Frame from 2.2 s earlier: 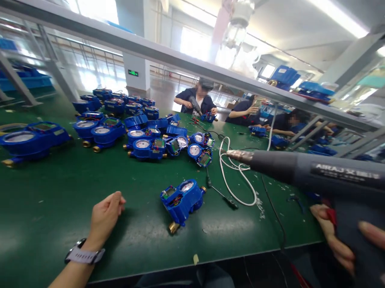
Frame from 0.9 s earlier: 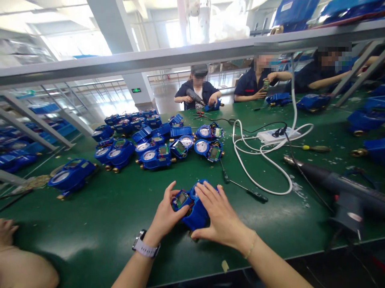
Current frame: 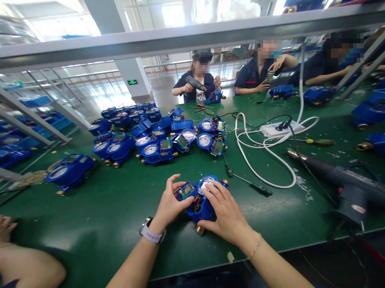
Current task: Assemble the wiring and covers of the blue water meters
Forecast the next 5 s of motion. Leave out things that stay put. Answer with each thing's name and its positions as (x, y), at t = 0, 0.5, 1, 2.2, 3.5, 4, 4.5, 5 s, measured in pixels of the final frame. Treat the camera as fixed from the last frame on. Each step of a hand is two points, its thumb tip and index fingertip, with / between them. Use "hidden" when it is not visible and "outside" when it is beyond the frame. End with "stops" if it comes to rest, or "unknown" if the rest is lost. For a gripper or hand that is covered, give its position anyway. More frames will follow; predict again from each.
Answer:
blue water meter with exposed wiring: (202, 201) (201, 201) (200, 200) (202, 202) (198, 222) (199, 223) (208, 222) (212, 217)
left hand: (193, 197)/(180, 177) (194, 197)/(183, 173) (193, 201)/(183, 175) (190, 195)/(177, 167) (188, 210)/(193, 181) (191, 221)/(200, 185) (193, 228)/(206, 184) (208, 233)/(223, 183)
right hand: (202, 222)/(201, 189) (198, 221)/(202, 190) (190, 221)/(199, 192) (195, 224)/(202, 192) (199, 237)/(205, 211) (198, 241)/(205, 215) (216, 242)/(215, 200) (216, 222)/(223, 198)

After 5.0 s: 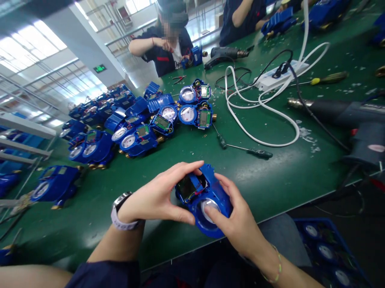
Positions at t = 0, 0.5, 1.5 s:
blue water meter with exposed wiring: (203, 200) (216, 183) (220, 184)
left hand: (196, 222)/(206, 162) (208, 184)/(203, 172) (209, 184)/(209, 183)
right hand: (209, 204)/(214, 175) (219, 192)/(220, 167) (221, 192)/(219, 169)

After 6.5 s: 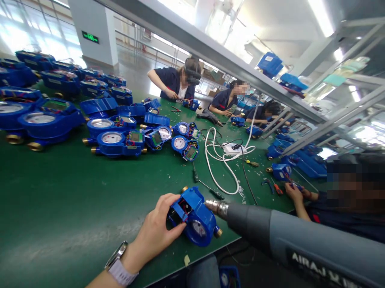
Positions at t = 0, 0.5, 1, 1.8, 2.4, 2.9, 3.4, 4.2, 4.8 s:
left hand: (179, 220)/(180, 197) (180, 218)/(182, 207) (185, 214)/(184, 209) (187, 215)/(185, 217) (181, 220)/(185, 203) (180, 221)/(186, 208) (181, 227)/(186, 213) (186, 223)/(180, 211) (183, 204)/(184, 204)

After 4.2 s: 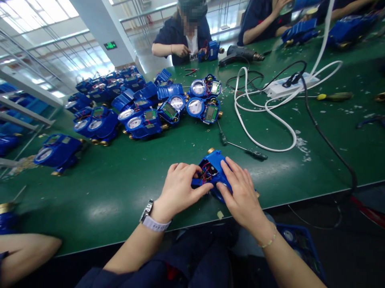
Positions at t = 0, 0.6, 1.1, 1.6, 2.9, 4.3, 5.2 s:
left hand: (209, 185)/(202, 175) (206, 168)/(208, 168) (205, 169)/(206, 173) (204, 171)/(204, 175) (206, 173)/(206, 176) (204, 185)/(207, 186) (207, 165)/(207, 162)

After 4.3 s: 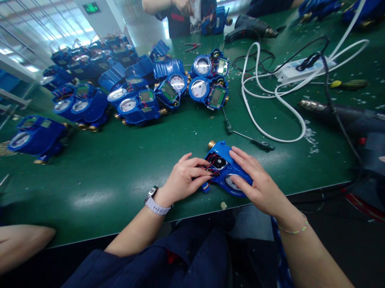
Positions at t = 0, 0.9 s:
left hand: (210, 176)/(213, 177) (214, 155)/(214, 152)

